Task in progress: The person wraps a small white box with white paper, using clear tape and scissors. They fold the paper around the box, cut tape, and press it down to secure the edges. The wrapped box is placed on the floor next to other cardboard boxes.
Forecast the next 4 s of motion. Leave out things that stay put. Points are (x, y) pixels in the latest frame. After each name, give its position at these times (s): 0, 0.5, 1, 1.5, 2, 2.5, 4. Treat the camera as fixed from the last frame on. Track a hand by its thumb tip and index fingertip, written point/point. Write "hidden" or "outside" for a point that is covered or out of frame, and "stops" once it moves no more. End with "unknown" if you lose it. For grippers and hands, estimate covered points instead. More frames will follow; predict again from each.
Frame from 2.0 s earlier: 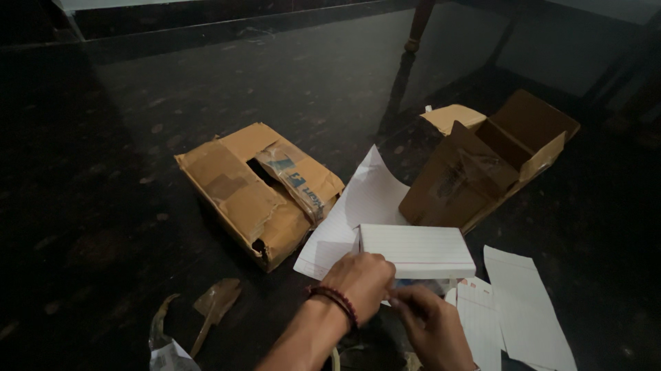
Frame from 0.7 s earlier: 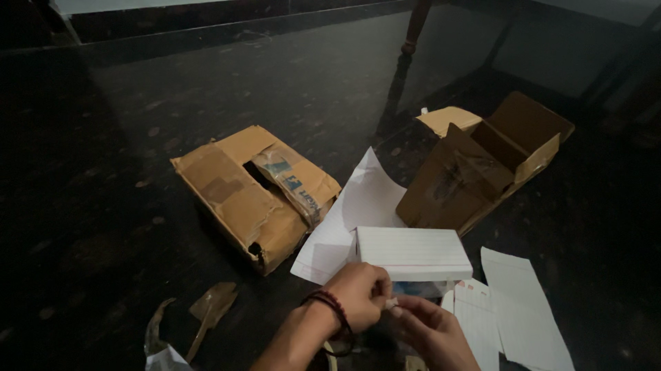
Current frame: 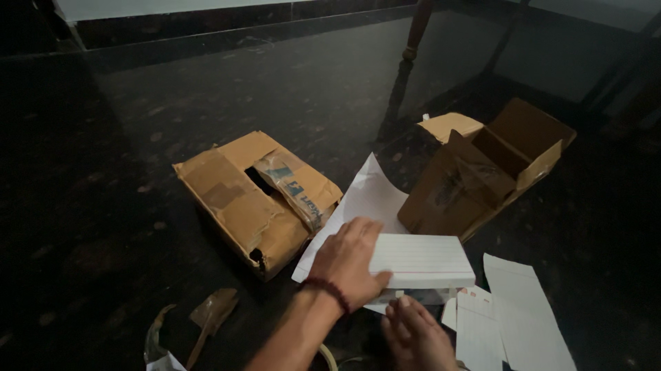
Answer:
left hand: (389, 273)/(378, 222) (375, 291)/(373, 237) (380, 289)/(373, 236) (378, 294)/(372, 237) (378, 292)/(372, 234) (381, 293)/(370, 236) (364, 291)/(369, 242)
right hand: (405, 300)/(399, 299) (395, 293)/(388, 287) (393, 291)/(380, 285) (394, 286)/(379, 282) (395, 293)/(382, 283) (394, 286)/(378, 284) (441, 296)/(418, 242)

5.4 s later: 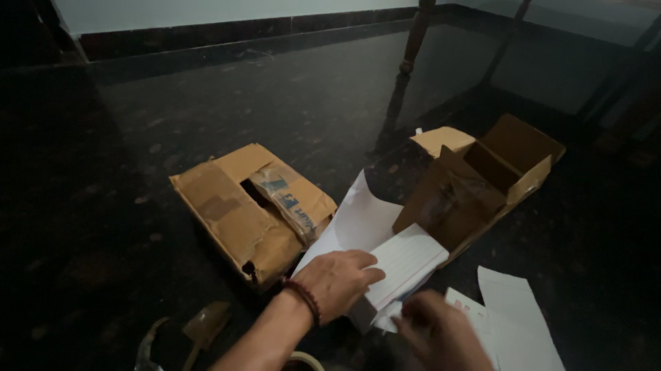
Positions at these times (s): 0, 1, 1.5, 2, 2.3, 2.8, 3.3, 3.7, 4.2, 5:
small white product box: (398, 273) (394, 268) (397, 269) (397, 269) (397, 269) (397, 269) (397, 269) (402, 271) (404, 268) (381, 250)
roll of clear tape: (302, 364) outside outside outside outside outside outside outside stops
piece of clear tape: hidden hidden hidden hidden hidden (377, 332) (396, 336) (385, 335) (382, 321) (393, 310)
left hand: (364, 287)/(382, 275) outside/(318, 361) (341, 366)/(341, 367) outside (345, 370)/(341, 370) outside (370, 339)/(356, 291) (381, 314)/(380, 251) (375, 311)/(368, 284) (388, 295)/(385, 275)
right hand: (396, 325)/(402, 313) (369, 311)/(373, 290) outside/(360, 363) outside (360, 369)/(356, 363) (392, 336)/(391, 336) (403, 336)/(405, 333) (396, 340)/(396, 332) (397, 323)/(398, 313) (401, 311)/(395, 302)

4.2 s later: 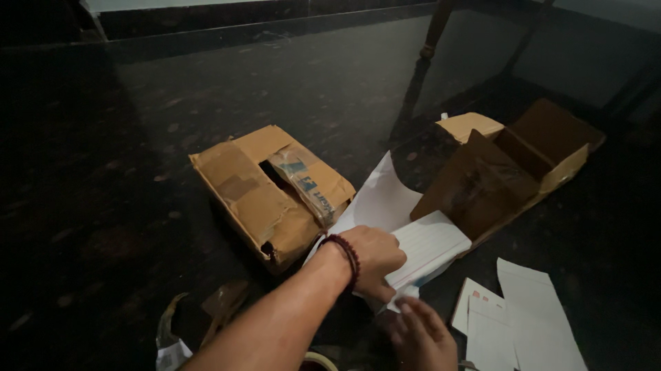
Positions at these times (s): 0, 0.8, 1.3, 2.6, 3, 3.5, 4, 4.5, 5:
small white product box: (418, 256) (395, 236) (394, 237) (387, 232) (386, 228) (390, 234) (390, 242) (386, 247) (386, 247)
piece of clear tape: (393, 307) (403, 297) (399, 292) hidden hidden hidden hidden hidden hidden
left hand: (389, 296)/(382, 270) (402, 282)/(399, 262) (404, 283)/(398, 262) (401, 279)/(398, 264) (403, 270)/(401, 259) (412, 256)/(401, 253) (363, 241)/(360, 228) (352, 276)/(348, 275) outside/(338, 361)
right hand: (408, 310)/(408, 301) (412, 298)/(405, 289) (402, 295)/(398, 288) (409, 296)/(410, 298) (408, 279)/(412, 269) (413, 300)/(414, 276) (421, 266)/(417, 260) (409, 325)/(411, 313) (357, 370)/(354, 363)

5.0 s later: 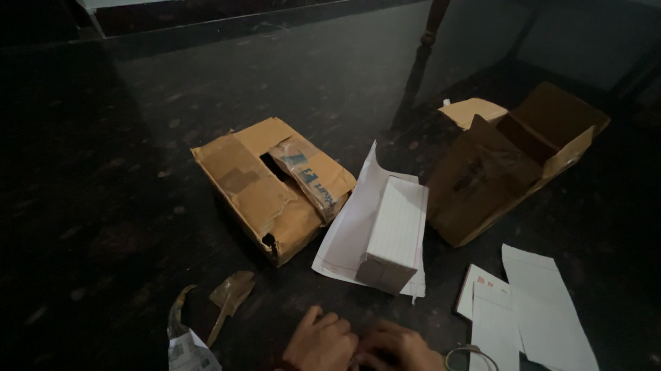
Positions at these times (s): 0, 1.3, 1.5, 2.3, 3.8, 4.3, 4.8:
piece of clear tape: hidden (404, 301) (401, 304) (433, 267) (399, 284) (391, 283) (392, 278)
left hand: (354, 359)/(346, 348) (356, 344)/(346, 347) (355, 330)/(353, 316) (369, 249)/(368, 242) (388, 266)/(391, 249) (389, 271)/(392, 250) (386, 272)/(390, 249)
right hand: (366, 358)/(362, 351) (407, 296)/(405, 298) (409, 301)/(406, 300) (444, 264)/(437, 268) (403, 288)/(409, 283) (396, 284)/(395, 282) (390, 273)/(391, 271)

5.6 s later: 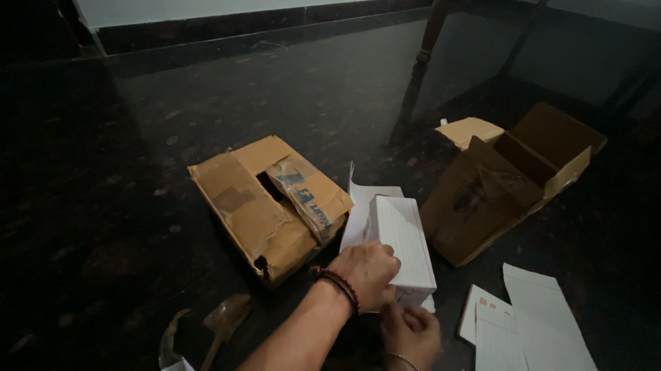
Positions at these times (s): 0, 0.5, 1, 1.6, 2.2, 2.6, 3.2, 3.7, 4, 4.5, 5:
small white product box: (400, 253) (397, 254) (401, 253) (401, 252) (398, 256) (410, 267) (419, 269) (417, 283) (417, 282) (418, 283) (411, 288)
left hand: (388, 289)/(385, 276) (391, 296)/(382, 276) (391, 293)/(385, 278) (390, 289)/(385, 276) (390, 261)/(380, 252) (393, 287)/(365, 262) (388, 291)/(380, 271) (371, 279)/(369, 281) (390, 289)/(381, 287) (394, 284)/(383, 291) (403, 269)/(382, 246)
right hand: (389, 299)/(406, 309) (393, 295)/(435, 298) (395, 304)/(437, 303) (412, 298)/(457, 286) (420, 267)/(417, 270) (424, 274)/(434, 270) (433, 282)/(443, 279) (439, 280)/(468, 257) (401, 292)/(441, 242) (400, 290)/(440, 240) (438, 263)/(457, 250)

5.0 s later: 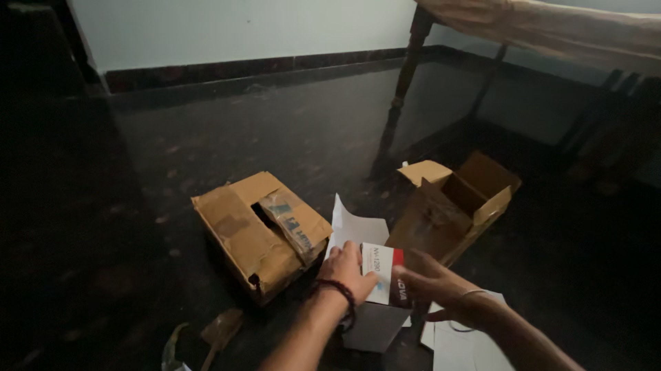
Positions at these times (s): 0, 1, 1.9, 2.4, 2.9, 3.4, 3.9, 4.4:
small white product box: (381, 294) (389, 279) (390, 304) (409, 292) (387, 294) (379, 287) (388, 286) (388, 293)
long strip of white lined paper: (498, 325) (493, 322) (491, 291) (475, 297) (476, 289) (435, 301) (435, 292) (416, 278)
left hand: (374, 276)/(357, 258) (406, 310)/(386, 237) (398, 325)/(412, 257) (399, 313)/(399, 250) (396, 283)/(366, 244) (405, 267)/(360, 248) (419, 263)/(384, 249) (418, 253)/(381, 249)
right hand: (402, 270)/(421, 262) (475, 348)/(477, 350) (494, 267)/(495, 267) (489, 270)/(488, 263) (500, 264)/(496, 253) (441, 291)/(447, 290) (439, 270)/(442, 270) (437, 244)/(414, 269)

